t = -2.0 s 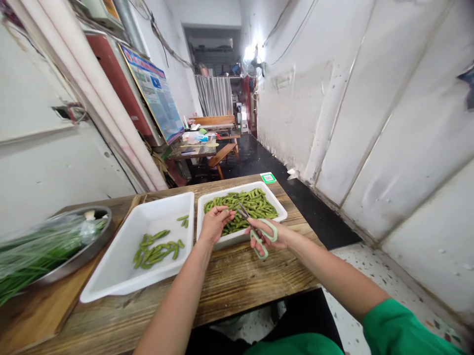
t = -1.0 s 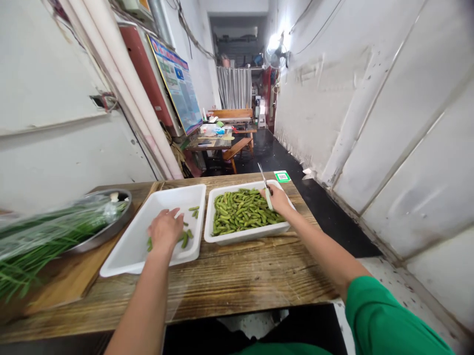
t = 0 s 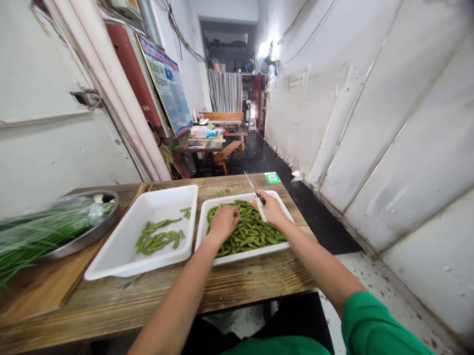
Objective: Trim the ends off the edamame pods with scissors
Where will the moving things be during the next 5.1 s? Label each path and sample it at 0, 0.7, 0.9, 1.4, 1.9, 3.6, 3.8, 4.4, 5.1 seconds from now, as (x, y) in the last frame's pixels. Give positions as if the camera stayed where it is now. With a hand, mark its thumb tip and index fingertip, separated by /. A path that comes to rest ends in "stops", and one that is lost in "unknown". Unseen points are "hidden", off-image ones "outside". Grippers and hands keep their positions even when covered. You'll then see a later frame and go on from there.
scissors with pale green handles: (257, 198) (248, 209) (248, 211) (252, 214) (251, 214) (252, 212) (252, 214) (252, 211) (251, 216)
green edamame pod: hidden (230, 200) (230, 200) (226, 207) (232, 209) hidden (236, 210) (222, 204) (227, 209)
left hand: (240, 214)/(238, 214) (227, 201)/(227, 199) (229, 202)/(228, 200) (232, 208)/(230, 208) (237, 211)/(235, 217) unknown
right hand: (251, 199)/(254, 196) (242, 217)/(243, 210) (240, 219)/(243, 215) (246, 221)/(250, 219) (245, 224)/(247, 216) (246, 221)/(249, 213) (246, 222)/(251, 218) (245, 217)/(248, 211) (244, 222)/(249, 220)

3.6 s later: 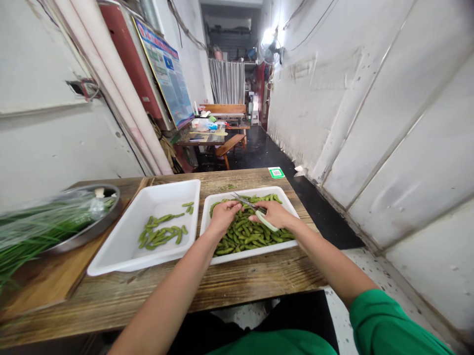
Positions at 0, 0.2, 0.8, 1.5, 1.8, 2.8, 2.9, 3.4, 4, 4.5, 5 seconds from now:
green edamame pod: hidden (240, 207) (226, 201) (230, 206) (191, 198) hidden hidden hidden hidden hidden hidden
green edamame pod: hidden hidden hidden hidden hidden (231, 207) (229, 207) (230, 207) (219, 203) (230, 206) (187, 205)

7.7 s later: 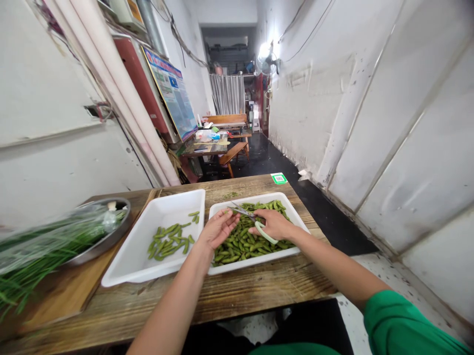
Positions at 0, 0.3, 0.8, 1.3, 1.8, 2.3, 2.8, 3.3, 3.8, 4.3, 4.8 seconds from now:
green edamame pod: (232, 215) (236, 217) (238, 218) (199, 218) hidden hidden hidden hidden hidden hidden hidden
left hand: (234, 213)/(231, 212) (238, 216)/(233, 216) (240, 218)/(233, 220) (203, 222)/(203, 221) (229, 214)/(227, 218) (244, 217)/(242, 213) (243, 220)/(240, 216) (236, 213)/(232, 212) (238, 214)/(235, 213) (238, 216)/(236, 216) (242, 220)/(238, 221)
right hand: (251, 232)/(253, 219) (251, 232)/(251, 219) (252, 233)/(252, 222) (253, 235)/(258, 229) (252, 230)/(258, 220) (252, 229)/(256, 218) (253, 233)/(257, 225) (252, 227)/(256, 220) (251, 232)/(254, 221) (251, 233)/(255, 227) (252, 236)/(259, 232)

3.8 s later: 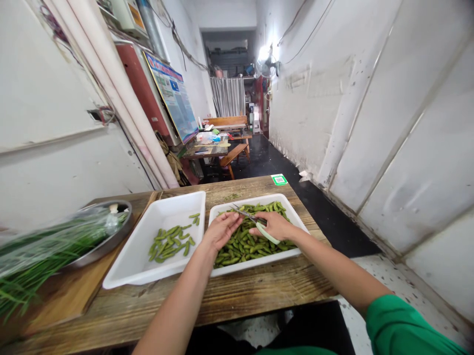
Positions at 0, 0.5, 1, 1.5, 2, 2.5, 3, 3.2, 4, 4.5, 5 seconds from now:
green edamame pod: (236, 216) (237, 218) (239, 224) (196, 217) hidden hidden hidden hidden hidden hidden hidden
left hand: (238, 215)/(235, 215) (238, 217)/(235, 218) (242, 222)/(238, 223) (202, 219)/(202, 211) (241, 219)/(242, 222) (243, 218)/(244, 223) (234, 213)/(231, 213) (234, 215)/(231, 212) (236, 218)/(233, 215) (186, 213)/(183, 212) (234, 221)/(234, 220)
right hand: (251, 233)/(254, 223) (251, 235)/(255, 229) (252, 238)/(259, 233) (253, 228)/(258, 224) (253, 231)/(257, 221) (252, 234)/(256, 226) (252, 232)/(256, 222) (252, 232)/(255, 218) (251, 234)/(255, 228) (252, 234)/(259, 228) (253, 231)/(259, 225)

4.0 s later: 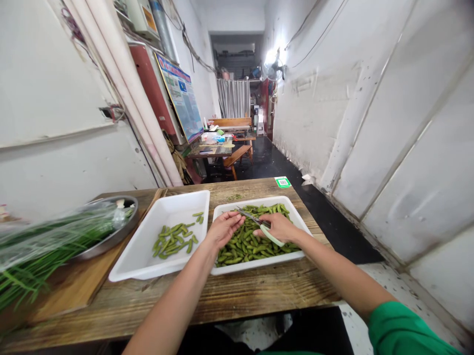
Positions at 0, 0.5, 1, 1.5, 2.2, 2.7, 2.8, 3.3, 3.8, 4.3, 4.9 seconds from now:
green edamame pod: hidden hidden hidden (236, 214) (242, 215) (235, 211) (237, 211) (240, 221) (200, 215) hidden hidden
left hand: (241, 217)/(238, 214) (192, 210)/(189, 209) (238, 221)/(238, 220) (239, 217)/(237, 218) (247, 218)/(244, 218) (236, 210)/(232, 210) (236, 211)/(232, 210) (241, 220)/(237, 219) (201, 215)/(203, 208) (240, 219)/(239, 220) (243, 214)/(240, 213)

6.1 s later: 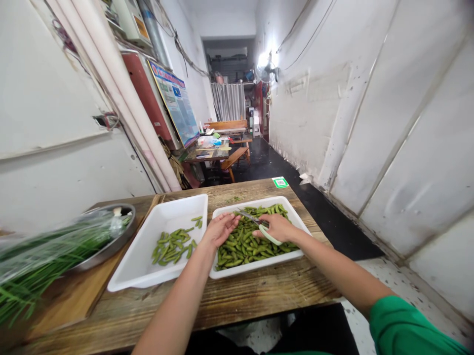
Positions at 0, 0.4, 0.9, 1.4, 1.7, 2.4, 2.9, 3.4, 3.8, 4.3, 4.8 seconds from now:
scissors with pale green handles: (258, 223) (258, 225) (257, 226) (260, 221) (261, 219) (273, 236) (273, 238) (271, 235) (267, 234) (263, 233) (270, 239)
green edamame pod: (233, 217) (237, 220) (237, 223) (198, 219) hidden hidden hidden hidden hidden hidden hidden
green edamame pod: hidden hidden hidden hidden hidden (249, 230) (250, 230) (247, 229) (240, 225) (239, 225) (246, 235)
left hand: (235, 216)/(231, 215) (239, 218)/(234, 219) (239, 221)/(235, 221) (201, 218)/(198, 213) (235, 217)/(234, 219) (251, 231)/(254, 231) (251, 233)/(255, 233) (250, 231)/(249, 228) (238, 226)/(234, 224) (235, 225)/(232, 225) (247, 235)/(242, 234)
right hand: (254, 235)/(258, 225) (253, 235)/(258, 228) (253, 237)/(259, 232) (256, 231)/(262, 225) (256, 228)/(261, 220) (270, 249)/(271, 233) (270, 252)/(273, 244) (268, 245)/(272, 238) (263, 248)/(265, 230) (258, 245)/(260, 230) (266, 253)/(274, 248)

